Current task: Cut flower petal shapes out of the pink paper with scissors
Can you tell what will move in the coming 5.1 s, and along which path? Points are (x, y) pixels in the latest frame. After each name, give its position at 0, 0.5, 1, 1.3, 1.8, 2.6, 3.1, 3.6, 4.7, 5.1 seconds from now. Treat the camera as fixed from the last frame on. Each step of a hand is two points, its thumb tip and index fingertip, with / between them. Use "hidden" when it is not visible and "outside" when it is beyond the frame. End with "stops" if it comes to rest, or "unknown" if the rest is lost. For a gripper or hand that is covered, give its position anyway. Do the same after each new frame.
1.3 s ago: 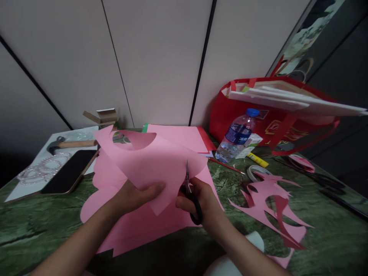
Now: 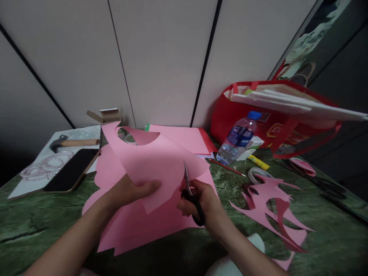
pink paper sheet with curved cutouts: (158, 163) (160, 164) (160, 164) (160, 164) (169, 156) (166, 158) (173, 159) hidden (172, 163) (171, 163)
left hand: (162, 179)/(161, 172) (160, 186)/(161, 175) (158, 187)/(160, 175) (157, 186)/(160, 174) (158, 192)/(171, 174) (167, 177)/(163, 198) (173, 177)/(169, 196) unknown
right hand: (172, 205)/(181, 193) (172, 207)/(181, 198) (171, 209)/(181, 195) (170, 210)/(180, 195) (178, 194)/(188, 187) (169, 208)/(180, 189) (174, 197)/(173, 197) (180, 198)/(179, 196) stops

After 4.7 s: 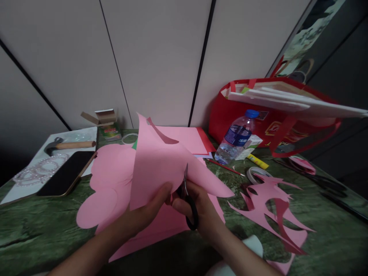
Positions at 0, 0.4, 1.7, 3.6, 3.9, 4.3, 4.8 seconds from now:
pink paper sheet with curved cutouts: (167, 165) (166, 165) (166, 163) (160, 152) (150, 164) (129, 177) (123, 127)
black-handled scissors: (186, 195) (186, 196) (186, 195) hidden hidden hidden (340, 227)
white plush unicorn: (225, 268) (225, 268) (225, 268) outside outside hidden (327, 270)
left hand: (166, 181)/(174, 195) (166, 182)/(167, 194) (164, 185)/(160, 206) (147, 157)/(144, 175) (133, 164)/(126, 179) (112, 168)/(109, 173) (100, 120)/(98, 128)
right hand: (172, 204)/(176, 199) (171, 202)/(173, 200) (170, 202)/(176, 200) outside outside unknown

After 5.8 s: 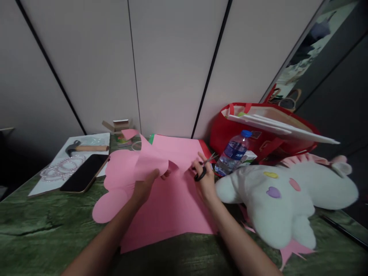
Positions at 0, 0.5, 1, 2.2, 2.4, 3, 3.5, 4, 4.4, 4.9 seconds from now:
pink paper sheet with curved cutouts: (168, 159) (173, 157) (179, 155) (180, 185) (181, 184) (178, 188) (179, 187) (184, 185) (184, 180) (185, 180)
black-handled scissors: (204, 167) (199, 183) (215, 169) (184, 219) (186, 224) (186, 219) (181, 223) (184, 222) (186, 218) (188, 210)
right hand: (195, 162)/(197, 155) (192, 177)/(195, 172) (202, 164)/(209, 159) (185, 221)/(171, 222) (192, 225)/(172, 224) (184, 209)/(168, 205) (181, 218)/(166, 211) (183, 221)/(169, 223) (180, 216)/(169, 214) (177, 217)/(179, 217)

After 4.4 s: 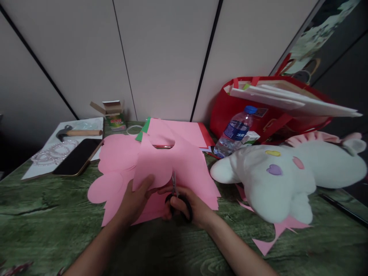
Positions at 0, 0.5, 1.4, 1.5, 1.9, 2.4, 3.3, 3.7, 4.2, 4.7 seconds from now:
pink paper sheet with curved cutouts: (177, 161) (178, 162) (170, 163) (177, 164) (215, 169) (188, 170) (191, 172) (190, 171) (190, 170) hidden
black-handled scissors: (177, 198) (179, 190) (174, 190) (175, 200) (173, 205) (171, 192) (173, 192) stops
left hand: (154, 174)/(152, 174) (153, 179)/(148, 181) (144, 180)/(136, 183) unknown
right hand: (171, 197)/(160, 194) (167, 197)/(170, 197) (157, 208)/(163, 198) (155, 206)/(162, 194) (155, 207)/(161, 204) (155, 197)/(162, 199) (158, 201)/(167, 197) (157, 200)/(166, 197) (160, 201)/(165, 199) (160, 201)/(165, 199)

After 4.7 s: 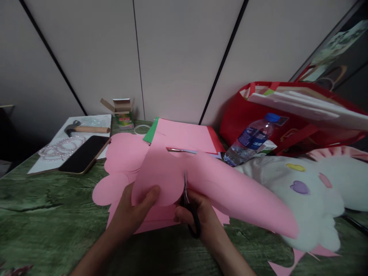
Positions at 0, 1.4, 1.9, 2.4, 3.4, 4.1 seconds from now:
black-handled scissors: (187, 202) (177, 189) (175, 186) (177, 189) (176, 182) (171, 192)
right hand: (172, 212)/(177, 208) (165, 192)/(168, 194) (164, 188)/(167, 192) (166, 193)/(169, 194) (167, 180)/(168, 185) (159, 198)/(160, 198)

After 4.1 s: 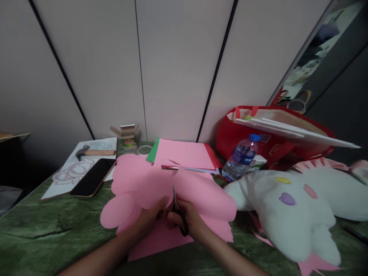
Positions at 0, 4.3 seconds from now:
right hand: (166, 215)/(167, 216) (166, 203)/(165, 210)

